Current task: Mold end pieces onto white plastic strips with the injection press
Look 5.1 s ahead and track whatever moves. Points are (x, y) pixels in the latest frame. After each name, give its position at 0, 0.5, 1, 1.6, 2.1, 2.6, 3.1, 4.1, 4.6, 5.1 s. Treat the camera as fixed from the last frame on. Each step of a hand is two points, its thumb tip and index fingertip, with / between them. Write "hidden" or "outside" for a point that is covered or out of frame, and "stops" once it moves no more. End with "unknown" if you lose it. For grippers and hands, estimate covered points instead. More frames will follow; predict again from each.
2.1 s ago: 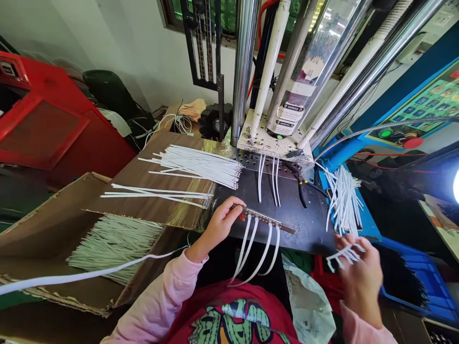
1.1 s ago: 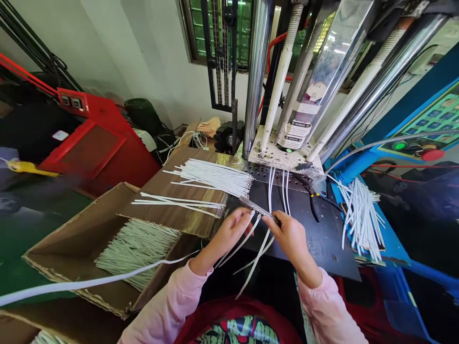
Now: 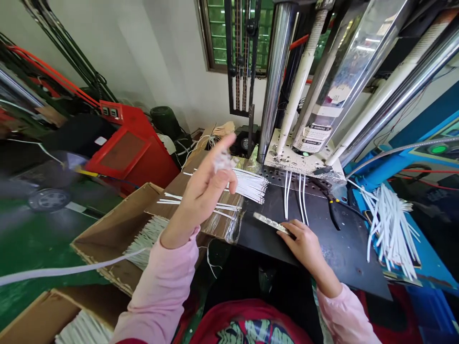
bunch of four white strips: (222, 164) (196, 202) hidden hidden hidden hidden hidden hidden hidden hidden
white plastic strip: hidden hidden (266, 205) (287, 216) (278, 215) (311, 214) outside (343, 277) (332, 257) (314, 270)
white plastic strip: hidden hidden hidden hidden hidden (251, 168) (264, 226) (328, 262) (321, 262) (338, 263)
white plastic strip: hidden hidden hidden hidden hidden hidden hidden (267, 224) (274, 218) (262, 238)
left hand: (231, 171)/(236, 153) (238, 213)/(236, 201) (257, 193)/(260, 196) (248, 184)/(247, 178) (258, 192)/(253, 186) (241, 178)/(243, 175) (259, 207)/(258, 203) (260, 181)/(268, 180) (266, 181)/(268, 185) (265, 201)/(269, 197)
right hand: (280, 231)/(280, 227) (260, 207)/(263, 205) (278, 211)/(278, 212) (334, 224)/(329, 217) (322, 223)/(318, 217) (364, 235)/(362, 227) (415, 250)/(411, 239) (312, 221)/(305, 215) (315, 234)/(307, 223) (333, 233)/(328, 227)

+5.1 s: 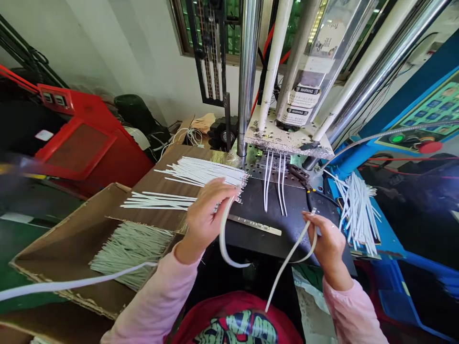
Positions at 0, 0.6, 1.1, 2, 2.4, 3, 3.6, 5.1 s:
metal jig bar: (255, 226) (257, 226) (251, 224) (236, 222) (251, 228) (251, 228) (251, 228) (258, 224)
white plastic strip: (285, 262) (294, 277) (280, 277) (276, 279) (270, 275) stops
white plastic strip: (311, 250) (284, 265) (266, 264) (264, 267) (264, 268) (290, 284) (293, 280) (266, 247)
white plastic strip: (222, 239) (221, 243) (227, 254) (244, 265) (241, 261) stops
left hand: (238, 196)/(243, 192) (246, 220)/(249, 223) (247, 223)/(251, 225) (240, 214)/(247, 213) (239, 199)/(239, 204) (262, 207)/(270, 209) (269, 215)/(272, 220) (240, 219)/(250, 219)
right hand: (308, 222)/(303, 217) (275, 226)/(273, 223) (265, 227)/(260, 227) (265, 229)/(258, 223) (289, 220)/(289, 216) (314, 220)/(300, 190) (277, 225)/(276, 222) (282, 216)/(278, 212)

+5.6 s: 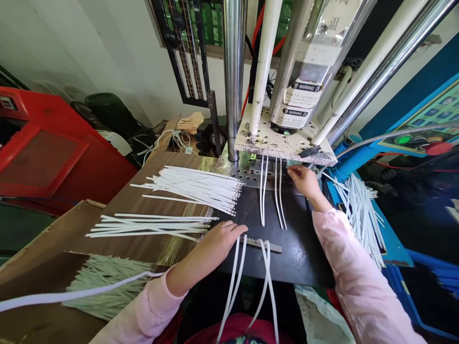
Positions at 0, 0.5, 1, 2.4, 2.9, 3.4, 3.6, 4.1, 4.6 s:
metal jig bar: (258, 244) (257, 244) (266, 238) hidden hidden hidden hidden hidden hidden
metal jig bar: hidden hidden (287, 166) (289, 248) stops
white plastic runner scrap: hidden hidden (283, 169) (292, 254) stops
bunch of four white strips: (271, 193) (271, 193) (279, 211) (297, 281) stops
white plastic strip: (271, 289) (271, 289) (259, 274) hidden hidden (272, 198) stops
white plastic strip: (265, 287) (265, 287) (267, 270) hidden hidden (276, 198) stops
white plastic strip: (239, 282) (239, 282) (233, 266) hidden hidden (262, 197) (262, 196) (262, 202) (263, 197)
white plastic strip: (231, 287) (231, 287) (224, 273) hidden hidden (259, 196) (258, 195) (258, 201) (260, 197)
right hand: (289, 170)/(286, 169) (284, 160)/(286, 154) (303, 166)/(297, 171) unknown

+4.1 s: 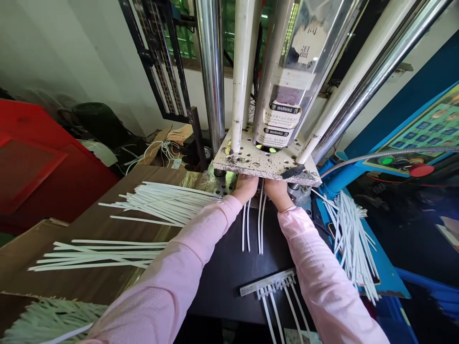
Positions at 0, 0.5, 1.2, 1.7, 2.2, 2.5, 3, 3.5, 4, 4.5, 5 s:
metal jig bar: (268, 281) (268, 281) (268, 281) (268, 281) (268, 281) (268, 281) (261, 290) (247, 276) (243, 277) (236, 253) (268, 243)
white plastic runner scrap: (275, 288) (275, 288) (275, 288) (275, 288) (275, 288) (275, 288) (321, 313) outside hidden hidden hidden
bunch of four white strips: (284, 315) (284, 315) (284, 315) (284, 315) (284, 315) (284, 315) outside (235, 308) (244, 295) (244, 313) (256, 293)
left hand: (254, 181)/(255, 177) (253, 181)/(257, 169) (185, 306)/(199, 263) (180, 301)/(200, 263) (182, 300)/(199, 261) (228, 314)/(233, 278) (251, 307)/(256, 298) (215, 263)/(219, 268) (211, 260)/(217, 263) (220, 284)/(229, 291) (237, 335)/outside
right hand: (266, 177)/(264, 165) (274, 185)/(269, 175) (316, 319)/(317, 285) (313, 314)/(320, 283) (314, 316)/(321, 284) (328, 336)/(321, 291) (259, 302)/(260, 302) (374, 314)/(376, 318) (329, 310)/(317, 298) (245, 270)/(250, 277) (272, 265)/(280, 260)

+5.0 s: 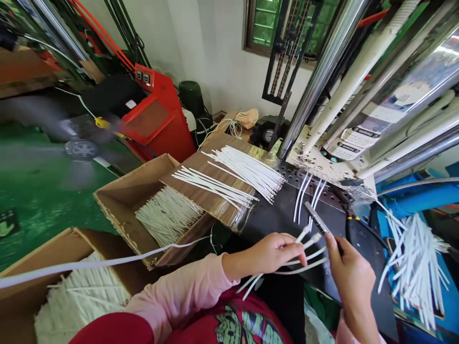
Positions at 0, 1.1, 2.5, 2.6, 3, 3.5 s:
metal jig bar: (320, 223) (275, 227) (281, 232) (279, 231) (284, 234) (285, 235)
bunch of four white strips: (290, 260) (207, 181) hidden hidden hidden hidden
white plastic strip: hidden hidden (302, 292) (296, 293) (286, 282) (283, 277)
white plastic strip: hidden hidden (269, 232) (274, 259) (261, 274) (269, 277)
left hand: (311, 252)/(305, 271) (241, 205)/(247, 198) (273, 201)/(312, 210) (271, 211)/(295, 216) (276, 225)/(279, 228) (282, 228)/(284, 232)
right hand: (325, 237)/(328, 241) (283, 226)/(283, 223) (306, 249)/(302, 246) (301, 247)/(297, 244) (300, 243)/(294, 242) (297, 244)/(292, 241)

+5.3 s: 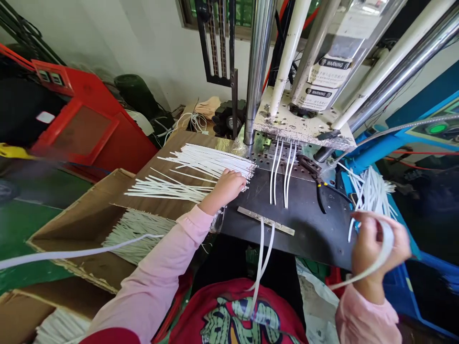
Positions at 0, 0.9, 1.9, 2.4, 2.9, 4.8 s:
metal jig bar: hidden hidden hidden hidden (299, 153) (287, 227)
white plastic strip: (285, 176) (285, 176) (285, 176) (285, 176) (291, 205) (301, 250)
white plastic strip: (289, 176) (289, 176) (289, 176) (289, 176) (296, 205) (308, 249)
white plastic strip: (275, 173) (275, 173) (275, 173) (275, 173) (279, 202) (289, 253)
white plastic strip: (272, 173) (272, 173) (272, 173) (272, 173) (275, 201) (282, 253)
white plastic strip: (267, 260) (267, 260) (267, 260) (267, 260) (259, 248) (280, 184)
white plastic strip: (260, 266) (260, 266) (260, 266) (260, 266) (242, 245) (273, 179)
white plastic strip: (380, 258) (293, 280) (288, 271) (288, 271) (276, 247) (287, 180)
white plastic strip: hidden (231, 245) (247, 250) (248, 238) (235, 240) (271, 178)
left hand: (242, 184)/(242, 189) (207, 203)/(206, 212) (252, 214)/(256, 216) (252, 215)/(260, 212) (247, 212)/(255, 208) (278, 145)/(281, 144)
right hand: (368, 219)/(358, 215) (283, 229)/(278, 229) (304, 186)/(302, 183) (296, 143)/(299, 137) (317, 150)/(311, 158) (296, 146)/(293, 137)

